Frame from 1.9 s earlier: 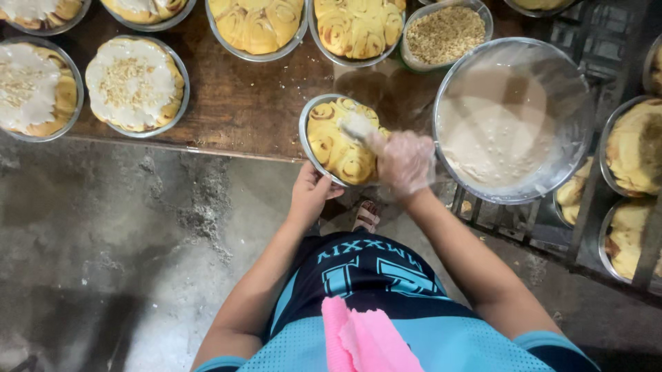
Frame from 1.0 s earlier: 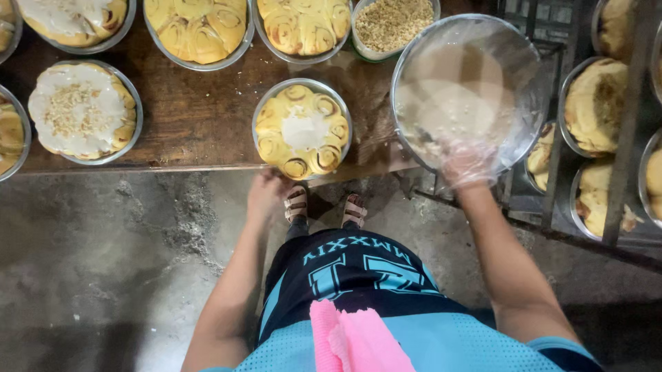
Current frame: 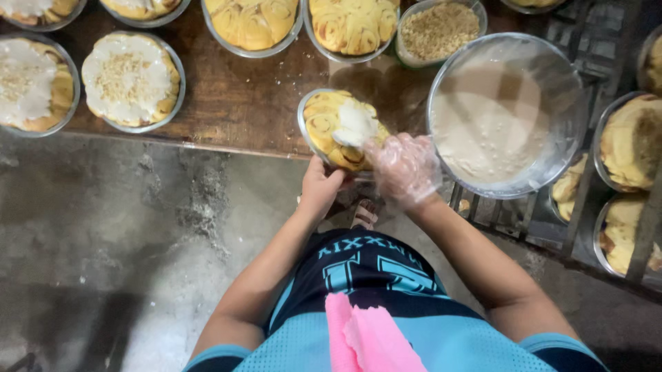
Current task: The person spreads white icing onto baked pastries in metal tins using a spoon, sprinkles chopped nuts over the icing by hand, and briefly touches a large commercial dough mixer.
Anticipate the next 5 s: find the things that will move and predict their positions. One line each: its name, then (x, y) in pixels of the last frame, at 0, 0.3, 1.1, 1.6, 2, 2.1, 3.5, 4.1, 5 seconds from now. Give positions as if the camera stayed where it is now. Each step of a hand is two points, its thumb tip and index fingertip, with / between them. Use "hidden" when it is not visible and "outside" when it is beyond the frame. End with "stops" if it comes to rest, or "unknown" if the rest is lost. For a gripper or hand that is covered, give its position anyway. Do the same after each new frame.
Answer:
round metal tin of swirl rolls: (341, 129) (344, 129) (325, 117) (341, 127) (343, 124) (342, 123) (332, 115) (338, 124) (342, 128)
metal spoon: (362, 144) (376, 128) (448, 148) (364, 145) (364, 150) (366, 160) (441, 135) (374, 137) (394, 138)
left hand: (344, 169)/(342, 153) (344, 168)/(342, 154) (310, 165)/(310, 160) (337, 165)/(335, 151) (340, 162)/(340, 150) (339, 156)/(336, 143) (318, 164)/(316, 158) (327, 158)/(324, 146) (311, 153)/(309, 143)
right hand: (381, 153)/(376, 149) (394, 133)/(391, 138) (454, 163)/(450, 157) (382, 143)/(385, 142) (380, 165)/(376, 155) (392, 168)/(384, 159) (443, 150)/(439, 138) (385, 142)/(374, 141) (424, 170)/(403, 156)

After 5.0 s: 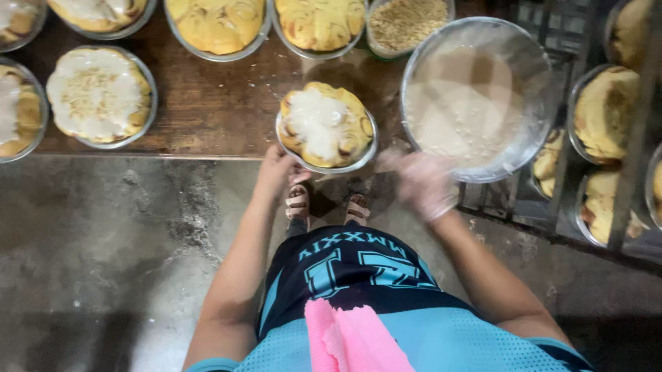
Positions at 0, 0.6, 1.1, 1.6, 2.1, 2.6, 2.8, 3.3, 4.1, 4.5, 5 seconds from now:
round metal tin of swirl rolls: (326, 128) (318, 118) (329, 124) (324, 125) (314, 115) (317, 122) (320, 126) (320, 130) (312, 118) (308, 116) (318, 120)
metal spoon: (377, 136) (390, 135) (354, 126) (353, 136) (432, 151) (341, 141) (347, 125) (347, 144) (433, 130) (415, 141) (347, 142)
left hand: (296, 157)/(294, 147) (312, 159)/(310, 151) (326, 161)/(323, 149) (322, 157)/(320, 146) (288, 157)/(289, 152) (313, 158)/(310, 147) (316, 163)/(313, 151) (313, 161)/(310, 146) (274, 147)/(273, 141) (301, 162)/(304, 158) (316, 155)/(315, 141)
right hand: (409, 166)/(388, 153) (404, 145)/(399, 136) (363, 147)/(368, 130) (370, 140)/(367, 136) (452, 166)/(450, 160) (360, 151)/(352, 145) (364, 143)/(359, 137) (358, 149)/(363, 145) (437, 146)/(430, 137) (421, 156)/(417, 146) (369, 140)/(359, 131)

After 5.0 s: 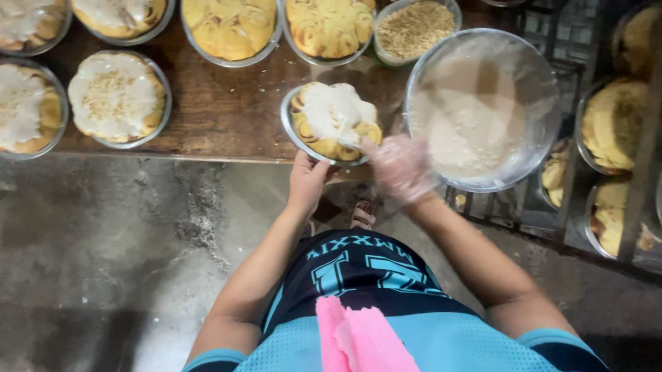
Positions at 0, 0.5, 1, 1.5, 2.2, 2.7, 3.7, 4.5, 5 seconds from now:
round metal tin of swirl rolls: (330, 124) (333, 130) (333, 132) (338, 137) (325, 121) (333, 123) (328, 131) (320, 125) (329, 128)
metal spoon: (359, 145) (365, 144) (376, 138) (373, 158) (416, 135) (369, 122) (345, 170) (430, 136) (345, 143)
left hand: (328, 157)/(327, 144) (332, 163)/(330, 151) (321, 165)/(321, 152) (312, 158)/(313, 149) (315, 163)/(314, 154) (329, 161)/(327, 146) (318, 159)/(315, 144) (301, 175)/(304, 167) (330, 167)/(328, 156)
right hand: (380, 143)/(371, 134) (376, 152)/(374, 149) (385, 150)/(378, 147) (387, 168)/(381, 169) (427, 149)/(422, 138) (383, 136)/(367, 119) (361, 168)/(346, 156) (450, 148)/(443, 141) (361, 163)/(359, 155)

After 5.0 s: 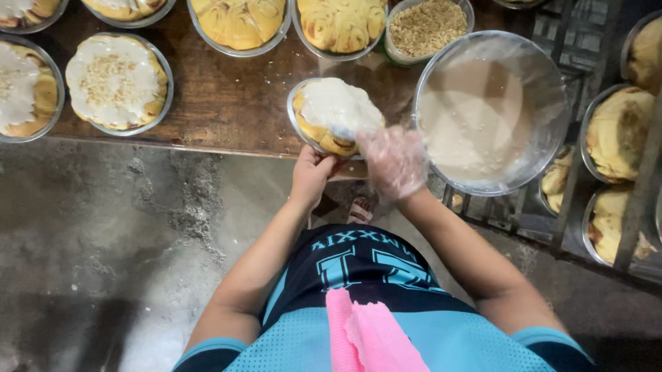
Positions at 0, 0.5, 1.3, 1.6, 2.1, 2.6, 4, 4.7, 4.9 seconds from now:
round metal tin of swirl rolls: (335, 119) (334, 116) (323, 128) (317, 118) (318, 113) (314, 71) (296, 55) (300, 56) (315, 59)
metal spoon: (352, 134) (354, 144) (364, 146) (466, 147) (469, 156) (472, 165) stops
left hand: (335, 158)/(333, 147) (333, 155)/(329, 138) (304, 163)/(305, 147) (280, 148)/(281, 134) (291, 154)/(289, 148) (283, 142)/(280, 123) (282, 110)/(282, 94) (287, 118)/(285, 104) (299, 117)/(297, 101)
right hand: (368, 155)/(365, 147) (369, 153)/(363, 144) (379, 156)/(362, 148) (482, 167)/(471, 158) (454, 85)/(460, 80) (407, 36)/(403, 30) (320, 23)/(295, 16) (421, 27)/(423, 24) (408, 2)/outside

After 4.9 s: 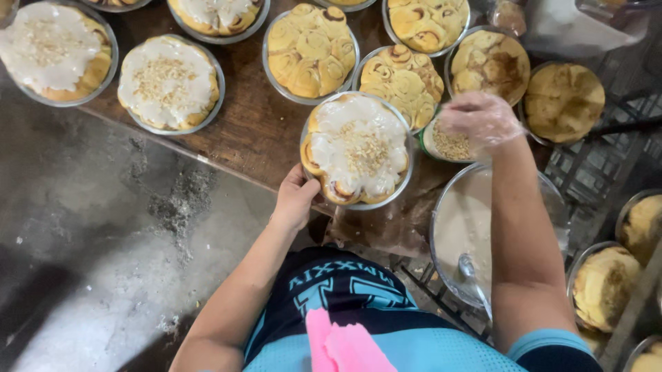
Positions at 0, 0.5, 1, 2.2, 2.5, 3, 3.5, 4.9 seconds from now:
round metal tin of swirl rolls: (357, 151) (368, 162) (329, 164) outside outside outside outside outside
metal spoon: (475, 283) (475, 283) (475, 283) (475, 283) (475, 283) (475, 283) (475, 283) (380, 198)
round metal tin of rolls with a raised center swirl: (343, 2) (343, 2) (343, 2) outside (337, 11) (386, 202) (346, 200) (349, 198)
left hand: (318, 181)/(321, 165) (328, 188)/(330, 177) (294, 195)/(296, 175) (158, 84)/(160, 66) (178, 69)/(182, 56) (279, 40)/(277, 30) (277, 152)/(278, 153) (329, 239)/(332, 231)
right hand: (448, 117)/(446, 111) (380, 137)/(367, 128) (390, 109)/(376, 93) (332, 45)/(333, 41) (352, 60)/(355, 56) (412, 258)/(413, 254) (410, 269)/(412, 267) (392, 217)/(388, 204)

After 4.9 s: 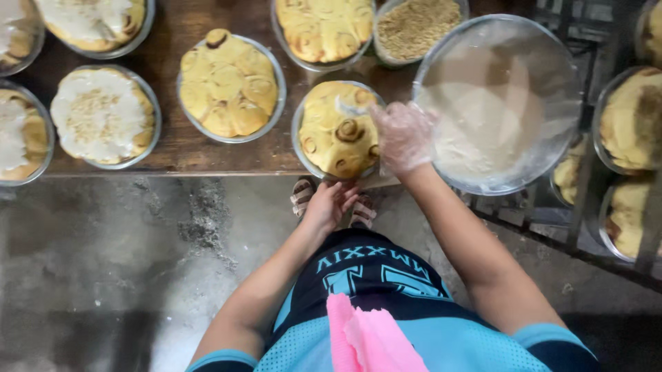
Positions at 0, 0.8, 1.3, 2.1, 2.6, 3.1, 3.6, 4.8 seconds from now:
metal spoon: (358, 110) (360, 121) (361, 118) (362, 112) (375, 132) hidden hidden hidden
round metal tin of rolls with a raised center swirl: (340, 131) (337, 133) (318, 137) (338, 129) (347, 137) (378, 105) (341, 95) hidden
left hand: (339, 181)/(341, 173) (300, 158)/(306, 150) (277, 159)/(281, 159) (330, 167)/(330, 150) (343, 156)/(342, 137) (355, 132)/(348, 126) (237, 270)/(236, 270) (56, 305)/(67, 310)
right hand: (385, 129)/(375, 117) (385, 142)/(382, 136) (442, 147)/(447, 131) (382, 133)/(380, 124) (396, 147)/(387, 125) (451, 137)/(443, 110) (431, 106)/(425, 80) outside

